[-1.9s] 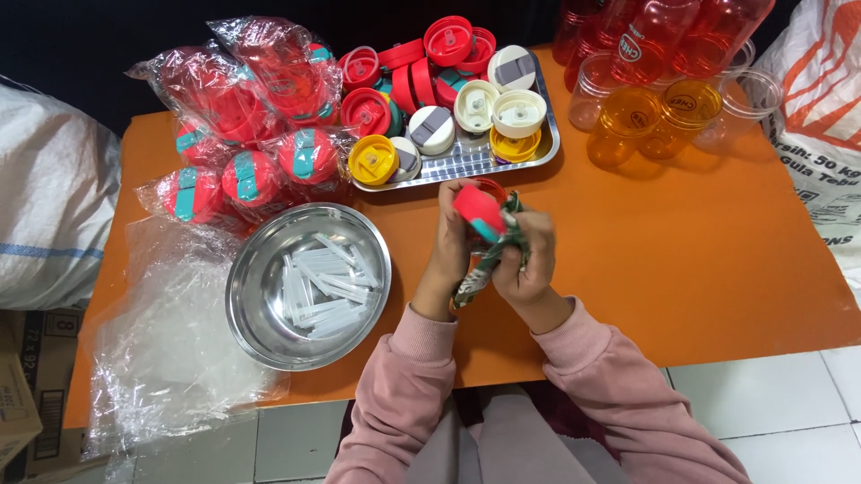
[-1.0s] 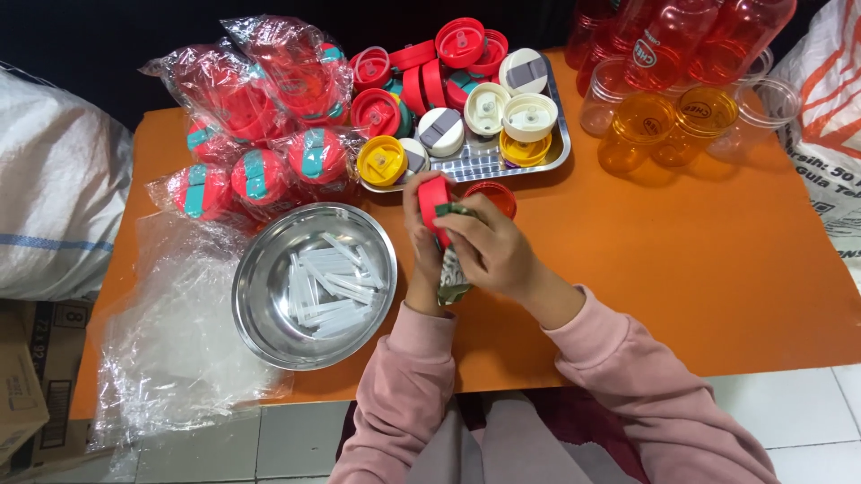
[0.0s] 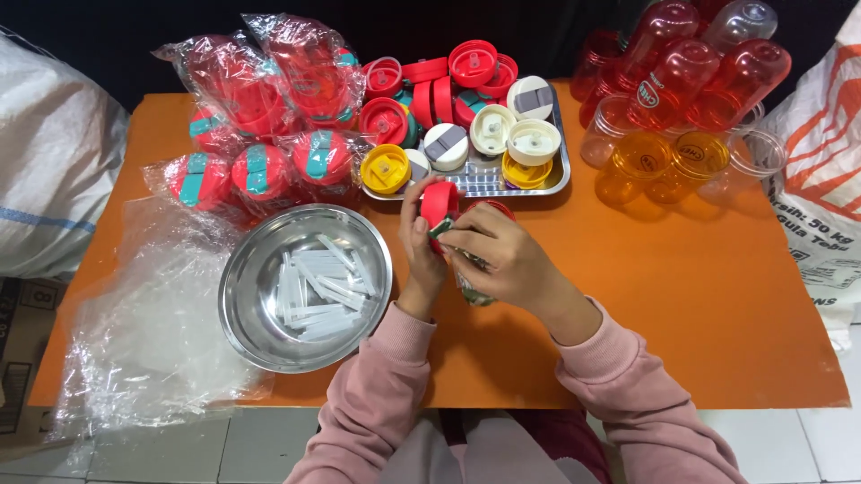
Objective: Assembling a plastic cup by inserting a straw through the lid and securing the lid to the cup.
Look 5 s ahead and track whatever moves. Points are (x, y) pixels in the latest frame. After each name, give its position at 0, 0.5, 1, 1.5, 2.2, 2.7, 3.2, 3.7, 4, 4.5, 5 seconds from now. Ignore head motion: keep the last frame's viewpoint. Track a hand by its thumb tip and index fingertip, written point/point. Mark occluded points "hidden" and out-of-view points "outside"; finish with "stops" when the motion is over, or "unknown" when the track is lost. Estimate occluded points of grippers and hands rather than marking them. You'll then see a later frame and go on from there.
red lid with teal flap: (439, 211) (451, 230) (458, 225) (469, 230) (475, 224) (469, 224) (473, 222) (473, 237) (478, 234) stops
green and white patterned cloth: (470, 280) (479, 263) (493, 271) (508, 257) (513, 233) (509, 231) (513, 233) (506, 234) (510, 231) (516, 231) (521, 250)
left hand: (414, 222)/(430, 181) (433, 241)/(445, 191) (481, 266)/(441, 174) (508, 262)/(460, 196) (507, 243)/(466, 192) (509, 249)/(466, 191) (491, 238)/(463, 188) (504, 254)/(466, 191) (501, 253)/(460, 194) (501, 259)/(461, 191) (507, 265)/(466, 184)
right hand: (445, 245)/(440, 242) (464, 228)/(455, 221) (468, 233)/(459, 230) (484, 228)/(473, 224) (485, 221)/(476, 213) (479, 217)/(472, 210) (483, 220)/(474, 211) (479, 223)/(468, 217) (486, 222)/(475, 213) (489, 217)/(478, 213) (494, 216)/(483, 213)

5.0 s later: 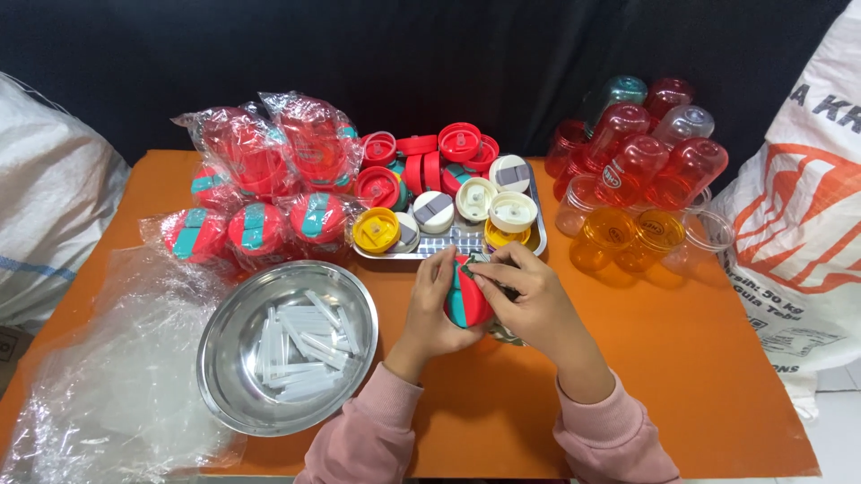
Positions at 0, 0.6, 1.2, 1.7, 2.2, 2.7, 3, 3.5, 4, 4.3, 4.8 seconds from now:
red lid with teal flap: (465, 293) (464, 297) (445, 279) (448, 282) (458, 281) (460, 276) (460, 282) (438, 282) (436, 297) (429, 292) (437, 294)
green and white patterned cloth: (503, 309) (499, 318) (471, 297) (476, 297) (484, 295) (494, 290) (495, 290) (487, 309) (464, 343) (449, 351) (463, 305)
left hand: (490, 323)/(454, 246) (496, 330)/(453, 247) (472, 302)/(424, 230) (480, 307)/(429, 234) (491, 312)/(441, 246) (492, 311)/(439, 245) (482, 301)/(453, 251) (391, 273)/(438, 238) (395, 263)/(455, 254) (378, 277)/(440, 248) (395, 269)/(445, 257)
right hand: (479, 277)/(469, 273) (477, 283)/(466, 277) (459, 293)/(450, 286) (464, 295)/(454, 287) (467, 288)/(456, 279) (473, 277)/(467, 270) (471, 280)/(463, 274) (489, 265)/(487, 253) (457, 292)/(452, 288) (451, 313)/(445, 304) (460, 295)/(463, 290)

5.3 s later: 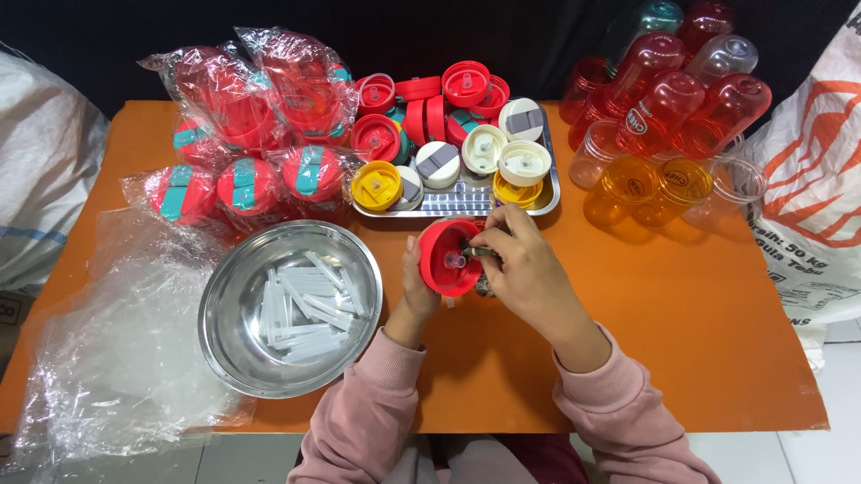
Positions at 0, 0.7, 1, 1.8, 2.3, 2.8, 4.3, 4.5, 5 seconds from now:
green and white patterned cloth: (480, 272) (471, 274) (476, 284) (479, 244) (471, 249) (467, 249) (460, 258) (468, 277) (487, 325)
left hand: (411, 232)/(455, 213) (405, 233)/(452, 215) (404, 239)/(460, 218) (412, 228)/(471, 239) (408, 226)/(469, 242) (423, 230)/(467, 239) (448, 235)/(485, 244) (445, 233)/(481, 245) (434, 232)/(475, 240)
right hand: (483, 257)/(476, 249) (468, 258)/(467, 252) (469, 263)/(467, 257) (493, 240)/(483, 237) (488, 255)/(469, 257) (483, 251)/(463, 254) (460, 276)/(459, 272) (455, 285)/(457, 280) (458, 262)/(458, 258)

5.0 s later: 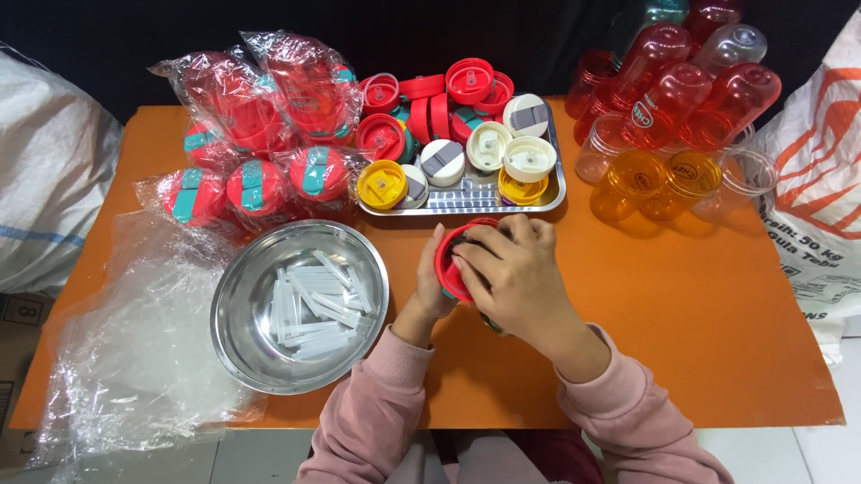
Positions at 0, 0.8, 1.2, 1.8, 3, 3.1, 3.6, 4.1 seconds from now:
red lid with teal flap: (457, 263) (458, 263) (459, 266) (459, 260) (439, 243) (446, 247) (441, 245) (449, 255)
green and white patterned cloth: (490, 320) (543, 262) (545, 259) (533, 244) (444, 262) (449, 268) (491, 284) (484, 294)
left hand: (437, 230)/(478, 236) (434, 226)/(485, 236) (437, 228)/(488, 238) (437, 224)/(489, 231) (384, 218)/(448, 221) (393, 211)/(453, 221) (389, 226)/(432, 215) (399, 235)/(451, 210)
right hand: (459, 258)/(460, 255) (453, 275)/(452, 274) (457, 272)/(456, 277) (463, 275)/(450, 275) (463, 285)/(442, 275) (455, 298)/(438, 285) (498, 260)/(471, 244) (474, 268)/(464, 250)

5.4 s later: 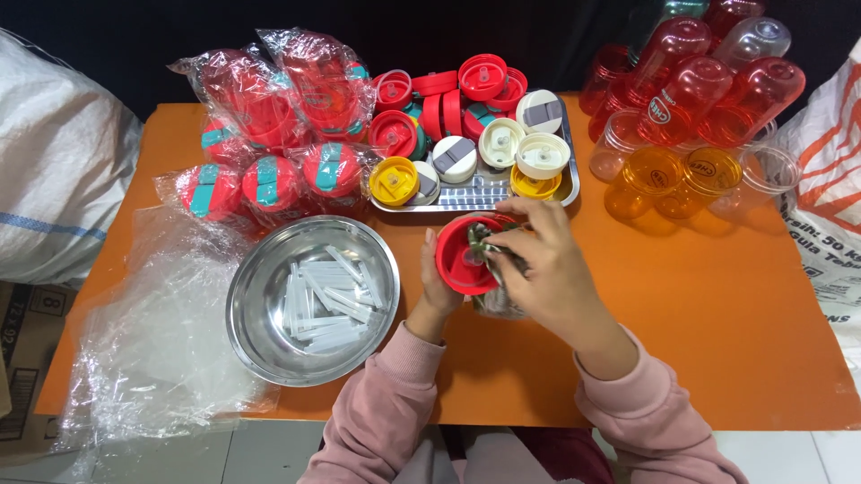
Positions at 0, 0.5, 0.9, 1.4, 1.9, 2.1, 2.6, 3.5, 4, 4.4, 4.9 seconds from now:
red lid with teal flap: (471, 253) (474, 250) (482, 260) (486, 263) (473, 258) (456, 245) (456, 244) (431, 226) (433, 225) (439, 224) (432, 225)
green and white patterned cloth: (495, 282) (527, 288) (513, 285) (515, 287) (522, 310) (502, 319) (470, 338) (550, 268) (551, 288) stops
clear plastic straw: (459, 289) (459, 289) (459, 289) (459, 289) (459, 289) (459, 289) (459, 289) (459, 289) (459, 289) (462, 300) (465, 313)
left hand: (429, 229)/(471, 214) (432, 224)/(472, 223) (445, 229)/(488, 225) (447, 233)/(494, 230) (420, 241)/(477, 223) (404, 231)/(460, 212) (408, 243)/(456, 205) (397, 226)/(435, 205) (393, 225)/(426, 209) (387, 226)/(427, 211) (388, 226)/(422, 205)
right hand: (489, 250)/(488, 240) (506, 239)/(496, 228) (496, 237)/(504, 229) (499, 238)/(505, 235) (497, 253)/(514, 252) (476, 267)/(482, 256) (466, 297)/(452, 274) (558, 273)/(553, 236) (463, 325)/(464, 311) (472, 310)/(473, 296) (471, 344)/(463, 309)

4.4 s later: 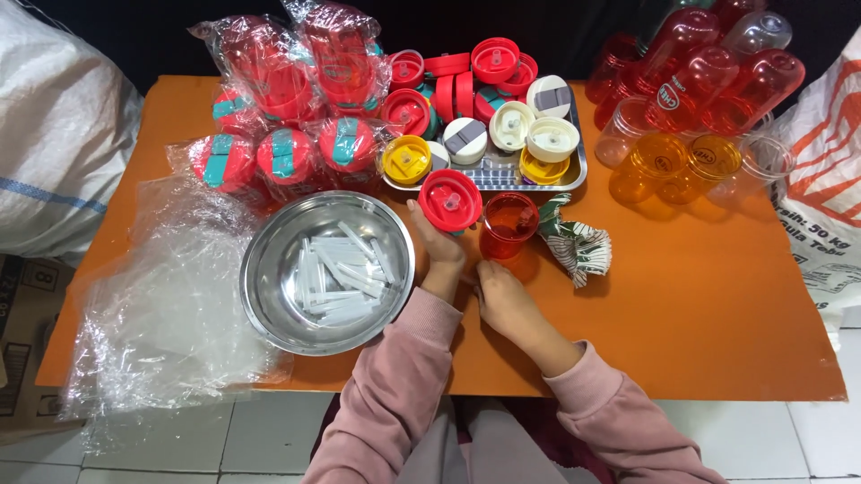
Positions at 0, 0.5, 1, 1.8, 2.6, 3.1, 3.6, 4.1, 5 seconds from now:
red lid with teal flap: (451, 200) (445, 200) (459, 208) (474, 220) (480, 223) (496, 237) (591, 190) (592, 206) (513, 211)
clear plastic straw: (483, 265) (486, 278) (508, 221) (511, 232) (524, 231) (495, 243) (585, 157) (560, 201) hidden
left hand: (400, 201)/(439, 188) (403, 200)/(436, 181) (420, 206)/(446, 179) (449, 228)/(470, 181) (450, 228)/(474, 184) (449, 211)/(490, 212) (525, 251)/(484, 185) (527, 246)/(499, 193) (511, 248)/(501, 195)
right hand: (478, 288)/(479, 274) (483, 315)/(475, 282) (504, 225)/(498, 211) (528, 238)/(512, 229) (529, 234)/(516, 225) (470, 273)/(518, 196) (551, 208)/(638, 180) (556, 231)/(613, 190) (483, 237)/(505, 203)

